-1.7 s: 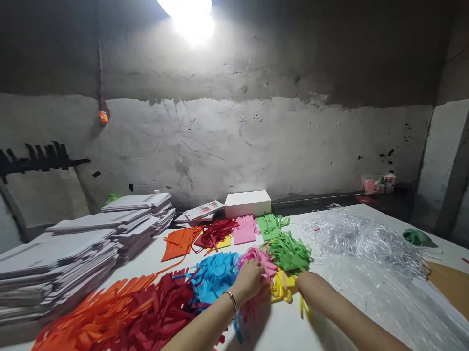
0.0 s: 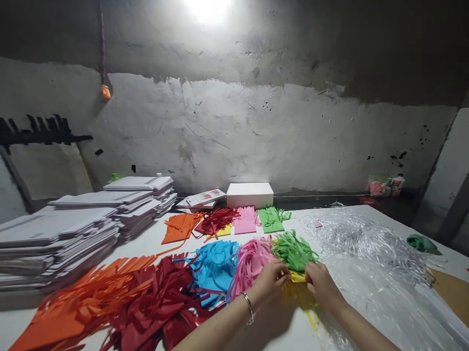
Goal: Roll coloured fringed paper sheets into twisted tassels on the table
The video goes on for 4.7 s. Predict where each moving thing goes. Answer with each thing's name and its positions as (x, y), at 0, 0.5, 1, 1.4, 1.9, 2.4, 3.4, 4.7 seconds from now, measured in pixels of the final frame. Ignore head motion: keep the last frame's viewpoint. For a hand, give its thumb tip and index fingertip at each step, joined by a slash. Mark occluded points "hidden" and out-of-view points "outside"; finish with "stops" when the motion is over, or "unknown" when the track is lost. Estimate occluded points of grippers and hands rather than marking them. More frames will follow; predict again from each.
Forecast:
yellow fringed paper sheet: (297, 278) (296, 277) (298, 278) (301, 271) (337, 243) outside hidden outside
yellow fringed paper sheet: hidden hidden hidden (299, 283) (335, 247) outside hidden hidden
left hand: (287, 276)/(290, 278) (282, 271)/(287, 273) (289, 275)/(292, 274) (283, 271)/(281, 266) (284, 281)/(282, 273) outside/(314, 337) outside unknown
right hand: (312, 282)/(307, 284) (311, 281)/(308, 284) (311, 275)/(307, 279) (324, 264)/(322, 266) (361, 233)/(359, 232) outside unknown

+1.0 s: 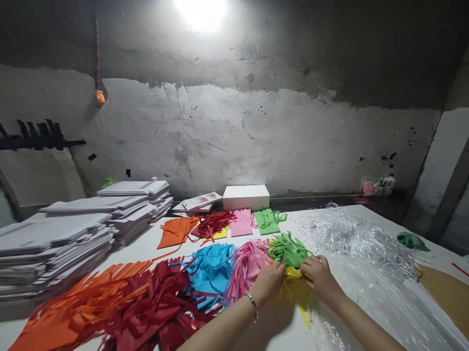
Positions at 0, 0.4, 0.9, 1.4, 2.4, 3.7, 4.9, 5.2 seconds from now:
yellow fringed paper sheet: (293, 278) (295, 271) (328, 242) outside hidden outside outside outside
yellow fringed paper sheet: hidden (294, 284) (326, 246) hidden hidden hidden hidden hidden
left hand: (284, 275)/(287, 274) (279, 272)/(276, 267) (280, 281)/(278, 274) outside/(300, 329) outside unknown
right hand: (305, 274)/(301, 279) (317, 263)/(315, 265) (349, 232)/(349, 231) (337, 350)/outside unknown

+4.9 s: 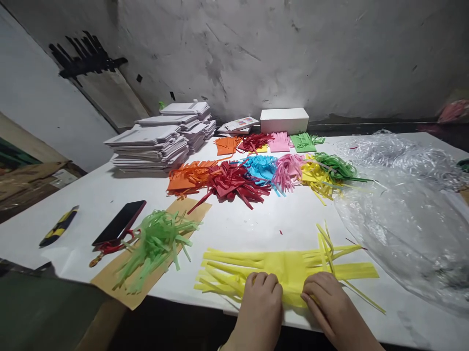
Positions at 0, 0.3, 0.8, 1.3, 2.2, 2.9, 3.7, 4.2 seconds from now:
yellow fringed paper sheet: (287, 273) (287, 273) (289, 274) (285, 270) (277, 269) (296, 270) (284, 272) (279, 272)
yellow fringed paper sheet: (290, 288) (290, 286) (294, 294) (280, 305) stops
left hand: (276, 296)/(281, 299) (265, 301)/(275, 298) (272, 294)/(280, 299) (265, 267)/(262, 277) (246, 261)/(259, 254) (266, 275)/(269, 281) (270, 279)/(271, 287) (265, 267)/(265, 273)
right hand: (306, 293)/(303, 300) (315, 298)/(299, 296) (317, 302)/(299, 295) (305, 266)/(300, 273) (298, 278)/(291, 282) (337, 282)/(335, 268) (302, 282)/(295, 283) (292, 266)/(288, 270)

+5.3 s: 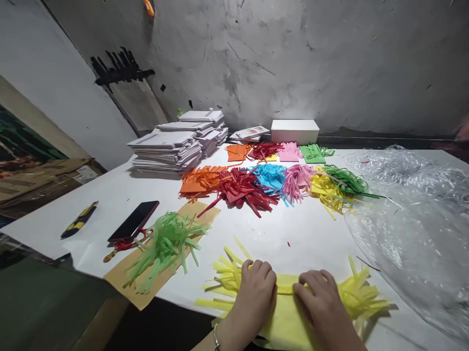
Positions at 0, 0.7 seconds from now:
left hand: (271, 279)/(274, 285) (279, 287)/(279, 294)
right hand: (300, 287)/(295, 291) (311, 295)/(303, 301)

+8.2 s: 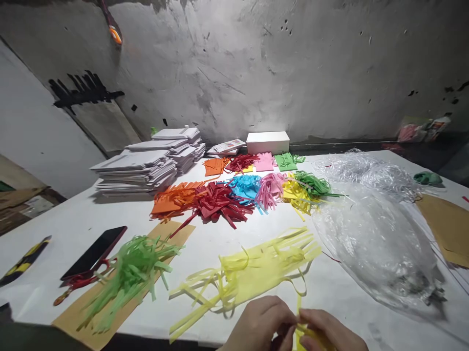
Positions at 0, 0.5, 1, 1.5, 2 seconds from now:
yellow fringed paper sheet: (299, 330) (284, 320) (163, 267) (158, 259) (158, 259)
left hand: (285, 325)/(296, 328) (269, 322)/(273, 320) (121, 237)/(123, 241) (257, 306)/(256, 272) (257, 304)/(259, 291)

